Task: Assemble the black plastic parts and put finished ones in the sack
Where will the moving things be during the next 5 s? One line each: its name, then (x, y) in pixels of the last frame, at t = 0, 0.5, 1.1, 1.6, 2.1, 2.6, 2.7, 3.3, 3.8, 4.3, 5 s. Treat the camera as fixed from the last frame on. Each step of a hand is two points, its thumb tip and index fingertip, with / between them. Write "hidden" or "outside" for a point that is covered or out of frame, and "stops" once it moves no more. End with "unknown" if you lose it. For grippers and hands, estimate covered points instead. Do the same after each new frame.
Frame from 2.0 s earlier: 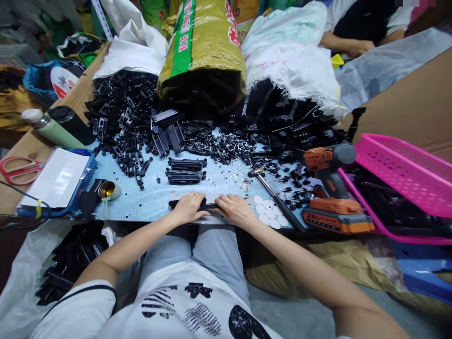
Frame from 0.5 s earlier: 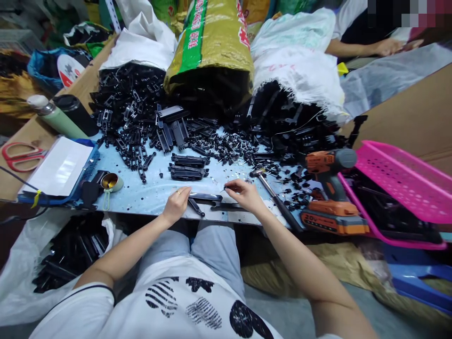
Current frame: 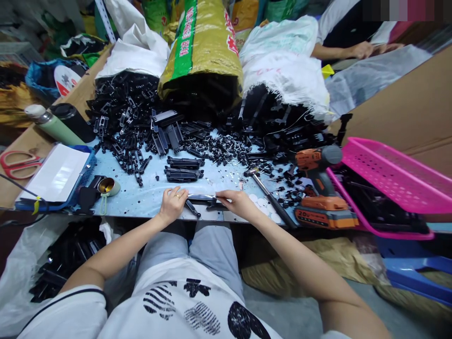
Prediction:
black plastic hinged plate: (201, 199) (199, 199) (201, 202) (201, 247) (184, 183) (180, 181) stops
black plastic arm strip: (218, 207) (217, 204) (221, 208) (208, 251) (189, 181) (181, 178) stops
black plastic hinged plate: (165, 117) (165, 117) (165, 117) (165, 117) (165, 117) (158, 114) (158, 114) (185, 145) (206, 195) (204, 192) (198, 186)
small black plastic link: hidden hidden hidden hidden hidden hidden hidden (141, 165) (191, 189) (196, 192) (193, 185)
left hand: (186, 198)/(191, 193) (208, 210)/(212, 197) (209, 205)/(198, 201) (190, 256)/(208, 227) (190, 187)/(191, 179) (158, 166)/(151, 158) (154, 165)/(148, 157) (145, 166)/(144, 166) (194, 189)/(194, 183) (197, 193)/(200, 180) (192, 186)/(194, 177)
right hand: (219, 198)/(214, 197) (218, 207)/(213, 197) (220, 216)/(233, 207) (212, 220)/(199, 209) (200, 133)/(198, 127) (168, 118)/(162, 110) (165, 118)/(158, 109) (184, 144)/(183, 147) (207, 186)/(203, 177) (204, 198)/(204, 180) (197, 194)/(197, 178)

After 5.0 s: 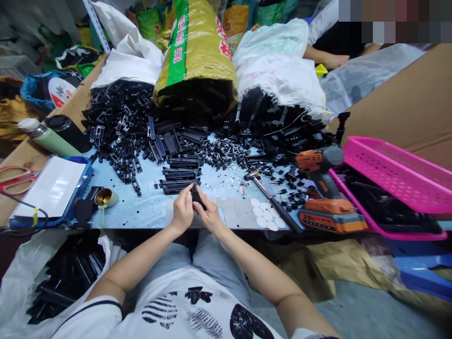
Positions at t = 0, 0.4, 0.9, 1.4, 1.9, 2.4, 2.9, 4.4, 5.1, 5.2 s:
black plastic hinged plate: (197, 197) (210, 199) (209, 204) (209, 210) (197, 210) (204, 213) (209, 208) (204, 209) stops
small black plastic link: (192, 195) (197, 193) (200, 197) (190, 203) (179, 210) (177, 210) (198, 216) stops
black plastic arm strip: hidden hidden (251, 168) (245, 175) (219, 225) (225, 219) (228, 214) (230, 217) stops
left hand: (191, 196)/(193, 186) (196, 202)/(200, 191) (202, 211)/(204, 207) (199, 209)/(206, 204) (206, 211)/(210, 204) (212, 224)/(207, 206) (220, 196)/(219, 187) (191, 197)/(187, 199) (187, 200)/(184, 196) (187, 201)/(183, 197)
right hand: (197, 204)/(196, 187) (252, 149)/(256, 144) (255, 166)/(257, 160) (248, 171)/(240, 172) (222, 225)/(224, 219) (219, 221)/(223, 217) (227, 218)/(228, 212) (227, 180)/(225, 177) (224, 200)/(226, 201) (224, 202)/(226, 204)

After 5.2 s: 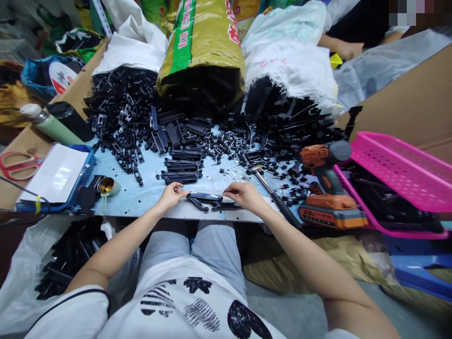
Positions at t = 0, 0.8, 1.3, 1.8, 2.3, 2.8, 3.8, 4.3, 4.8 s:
black plastic hinged plate: (205, 197) (208, 200) (203, 266) (184, 199) (175, 189) stops
black plastic arm strip: (227, 206) (225, 206) (224, 269) (184, 194) (175, 184) stops
black plastic hinged plate: hidden hidden hidden hidden (190, 129) (203, 148) (209, 203) (209, 204) (212, 197)
small black plastic link: hidden hidden hidden hidden (133, 157) (132, 157) (192, 200) (197, 197) (201, 199)
left hand: (188, 192)/(184, 188) (217, 209)/(215, 194) (189, 253)/(204, 255) (190, 205)/(191, 196) (153, 162)/(148, 159) (142, 157)/(143, 155) (195, 205)/(195, 195) (198, 202)/(200, 190) (200, 203)/(203, 191)
right hand: (224, 193)/(227, 196) (226, 210)/(225, 199) (227, 261)/(212, 250) (194, 162)/(192, 157) (192, 135)/(193, 130) (200, 144)/(200, 143) (208, 190)/(202, 184) (209, 190)/(203, 183) (207, 203)/(202, 187)

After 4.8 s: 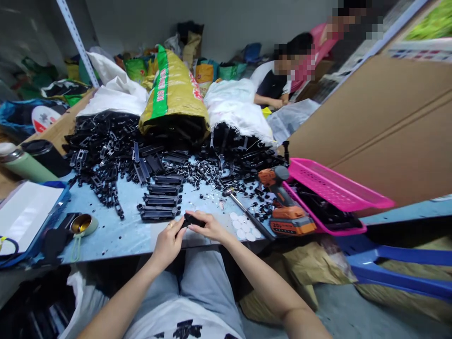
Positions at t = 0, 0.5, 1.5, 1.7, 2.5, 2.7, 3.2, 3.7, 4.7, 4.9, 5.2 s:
black plastic hinged plate: (194, 220) (194, 218) (182, 234) (182, 233) (179, 223) (177, 225) (182, 227) (183, 227) (186, 224) stops
small black plastic link: (184, 223) (185, 218) (168, 238) (169, 246) (163, 230) (162, 226) (159, 227) (159, 226) (178, 234) stops
black plastic arm strip: hidden hidden hidden hidden (204, 231) (199, 237) (199, 229) (199, 227) (213, 229) stops
left hand: (184, 227)/(186, 215) (184, 223)/(186, 211) (164, 226)/(161, 219) (166, 232)/(159, 222) (182, 225)/(185, 220) (191, 234)/(192, 221) (193, 238)/(189, 218) (194, 237)/(188, 223) (166, 218)/(170, 218) (168, 221)/(171, 225) (172, 224)/(175, 220)
right hand: (191, 227)/(185, 211) (190, 224)/(186, 207) (193, 204)/(191, 195) (222, 172)/(226, 165) (209, 230)/(211, 224) (204, 241)/(208, 236) (202, 233)/(204, 228) (202, 230)/(204, 225) (212, 193)/(209, 190) (209, 206)/(207, 204) (206, 219)/(204, 219)

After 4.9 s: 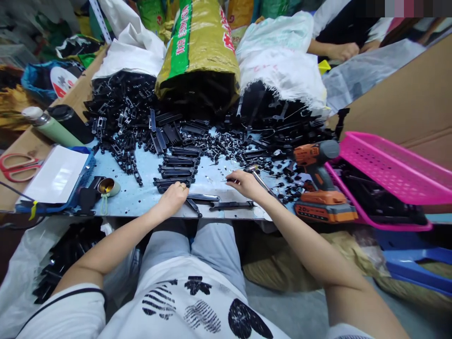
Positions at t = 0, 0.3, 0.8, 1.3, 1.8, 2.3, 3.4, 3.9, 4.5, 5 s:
small hammer with black handle: (268, 190) (268, 190) (268, 190) (268, 190) (268, 190) (268, 190) (268, 190) (267, 188) (234, 201) (258, 197)
black plastic hinged plate: (202, 198) (202, 197) (207, 199) (204, 203) (188, 242) (179, 211) (182, 205) (182, 199) (184, 202) (188, 211)
black plastic arm strip: (232, 205) (232, 205) (222, 204) (222, 207) (200, 242) (208, 202) (208, 199) (205, 199) (205, 199) (213, 217)
left hand: (183, 192)/(187, 197) (187, 196)/(191, 193) (206, 207)/(209, 195) (210, 205)/(200, 201) (180, 224)/(183, 235) (176, 200)/(170, 207) (178, 193)/(172, 199) (178, 203)/(185, 197) (179, 203)/(186, 196) (186, 212)/(179, 213)
right hand: (227, 182)/(225, 180) (223, 194)/(221, 194) (219, 199)/(216, 199) (223, 213)/(234, 206) (208, 225)/(203, 233) (181, 219)/(181, 203) (187, 211)/(186, 196) (264, 187)/(268, 190) (234, 201)/(236, 209) (213, 229)/(222, 216)

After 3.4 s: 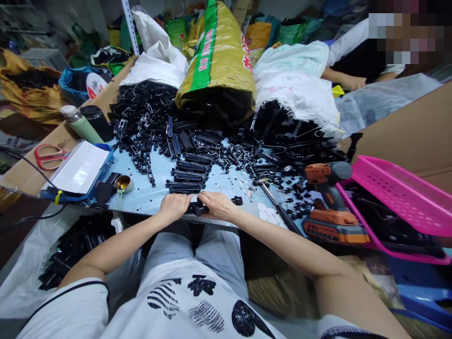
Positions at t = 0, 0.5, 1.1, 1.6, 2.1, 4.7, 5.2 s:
orange and grey cordless drill: (331, 199) (331, 199) (331, 199) (331, 199) (331, 199) (208, 143) (203, 153)
small hammer with black handle: (278, 206) (276, 201) (243, 211) (266, 209) stops
black plastic hinged plate: (194, 208) (193, 202) (195, 205) (200, 214) (221, 264) hidden hidden
black plastic arm strip: (221, 204) (218, 204) (218, 204) (225, 222) (238, 276) hidden hidden
left hand: (191, 196)/(184, 202) (189, 205)/(196, 201) (190, 206)/(197, 200) (200, 214)/(191, 215) (211, 266)/(218, 238) (219, 176)/(207, 163) (209, 197)/(199, 179)
right hand: (198, 214)/(198, 199) (274, 200)/(278, 204) (245, 209)/(246, 218) (224, 234)/(232, 223) (220, 234)/(205, 215) (191, 153)/(194, 150) (188, 167)/(190, 164)

